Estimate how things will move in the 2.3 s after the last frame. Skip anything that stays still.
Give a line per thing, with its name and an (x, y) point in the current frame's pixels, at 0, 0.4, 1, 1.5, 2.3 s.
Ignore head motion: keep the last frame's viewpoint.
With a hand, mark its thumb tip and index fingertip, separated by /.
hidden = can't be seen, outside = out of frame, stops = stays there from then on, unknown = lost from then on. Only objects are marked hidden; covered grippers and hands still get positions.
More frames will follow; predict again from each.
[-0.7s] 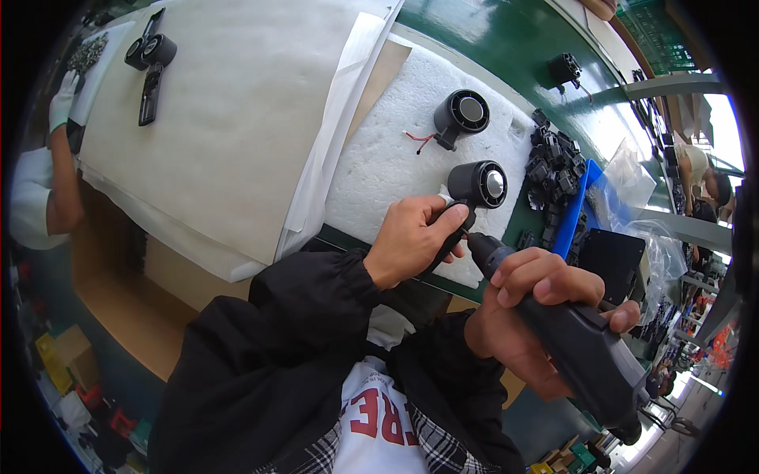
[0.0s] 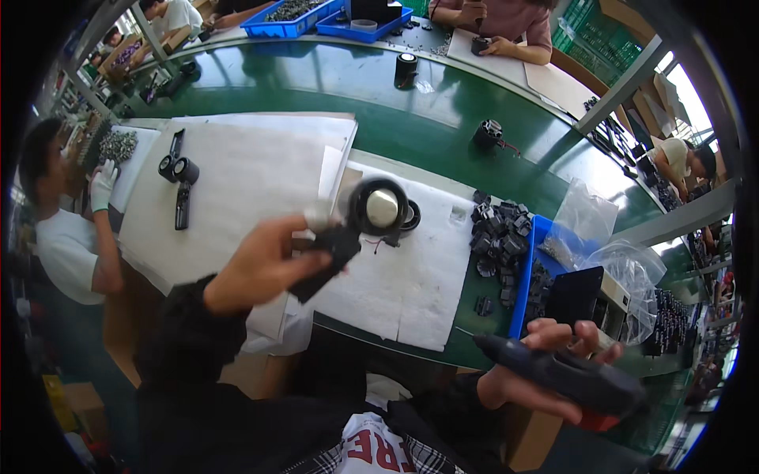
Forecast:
black handheld fan with handle: (355, 230) (404, 112) stops
dark electric screwdriver: (569, 377) (602, 345) stops
black fan motor housing with red wires: (489, 134) (489, 134) (474, 125) (460, 120) (551, 217)
left hand: (332, 248)/(342, 224) (381, 113)/(381, 105) (469, 138)/(475, 111) (457, 134)/(464, 112) (481, 206)/(523, 181)
right hand: (579, 413)/(613, 332) (488, 334)/(526, 326) (470, 322)/(486, 318) (471, 324)/(476, 324) (464, 316)/(504, 301)

